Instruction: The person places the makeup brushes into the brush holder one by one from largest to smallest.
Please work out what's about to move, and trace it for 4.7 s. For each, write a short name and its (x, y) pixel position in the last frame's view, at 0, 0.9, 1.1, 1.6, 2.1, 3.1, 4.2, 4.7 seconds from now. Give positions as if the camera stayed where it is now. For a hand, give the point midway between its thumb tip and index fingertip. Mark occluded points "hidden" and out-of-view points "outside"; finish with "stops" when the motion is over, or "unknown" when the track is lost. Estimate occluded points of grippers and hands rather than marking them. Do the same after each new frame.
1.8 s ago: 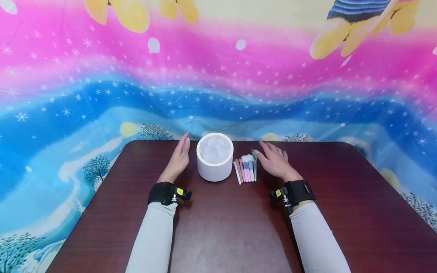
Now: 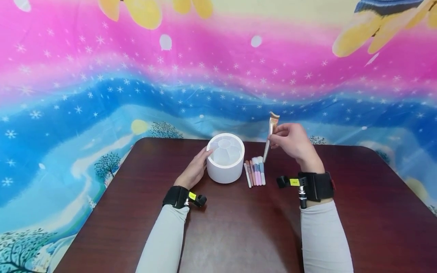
large gold fan brush: (270, 136) (246, 134) (243, 136) (236, 138) stops
white powder brush: (262, 170) (262, 170) (262, 170) (262, 170) (262, 170) (262, 170) (265, 137) (256, 127)
right hand: (272, 135) (248, 135) (245, 137) (253, 132) (271, 137) (265, 168) (266, 138) (259, 128)

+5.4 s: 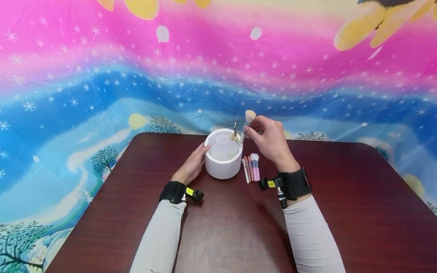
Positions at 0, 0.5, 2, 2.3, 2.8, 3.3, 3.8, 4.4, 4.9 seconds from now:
white powder brush: (245, 127) (241, 131) (238, 141) stops
pink-tipped brush with pink handle: (257, 168) (257, 168) (257, 168) (257, 168) (257, 168) (257, 168) (259, 168) (266, 166) (268, 148)
right hand: (248, 127) (244, 132) (269, 139) (267, 145) (261, 158) (262, 165) (263, 166) (267, 162) (270, 146)

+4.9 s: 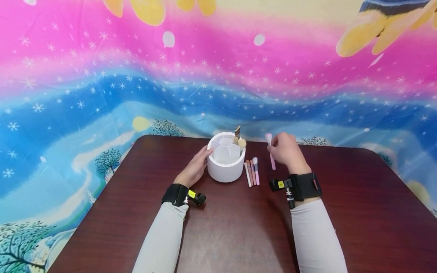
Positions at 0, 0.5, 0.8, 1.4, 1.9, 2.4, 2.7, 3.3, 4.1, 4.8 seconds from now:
pink-tipped brush with pink handle: (271, 151) (269, 142) (260, 136) (249, 137) (244, 140) (234, 156) stops
right hand: (273, 150) (270, 138) (261, 133) (251, 135) (247, 140) (244, 145) (247, 143) (259, 144) (260, 164) (264, 168)

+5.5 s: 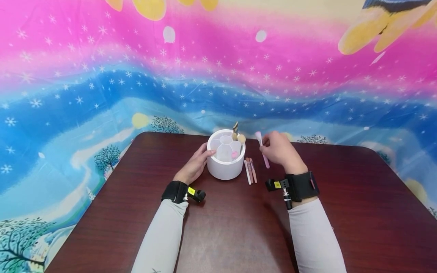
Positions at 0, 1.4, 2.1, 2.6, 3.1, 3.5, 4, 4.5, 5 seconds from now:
pink-tipped brush with pink handle: (263, 149) (243, 141) (244, 143) stops
right hand: (264, 148) (245, 141) (247, 143) (245, 145) (249, 140) (255, 140) (258, 152) (255, 161) (256, 164)

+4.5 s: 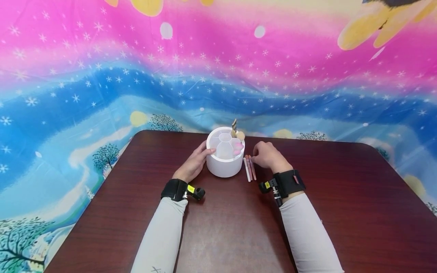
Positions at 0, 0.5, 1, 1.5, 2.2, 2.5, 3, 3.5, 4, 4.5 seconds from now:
slim rose brush with orange tip: (253, 168) (253, 168) (257, 167) (257, 168) (257, 168) (259, 168) (261, 158) (261, 138) (251, 137) (245, 139)
right hand: (254, 158) (255, 162) (257, 163) (257, 165) (258, 166) (259, 166) (262, 156) (263, 136) (254, 133) (248, 137)

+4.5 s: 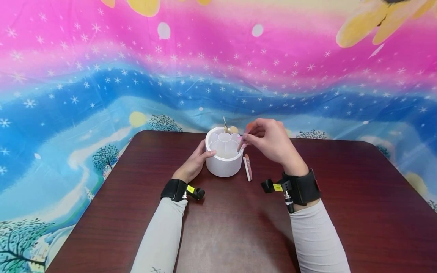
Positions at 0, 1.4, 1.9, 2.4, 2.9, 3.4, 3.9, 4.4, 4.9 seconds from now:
slim rose brush with orange tip: (244, 138) (226, 154) stops
slim rose brush with orange tip: (249, 167) (249, 167) (249, 167) (249, 167) (249, 167) (249, 166) (254, 166) (257, 167) (260, 151)
right hand: (247, 136) (250, 137) (259, 140) (258, 150) (254, 158) (252, 162) (254, 161) (255, 161) (262, 150)

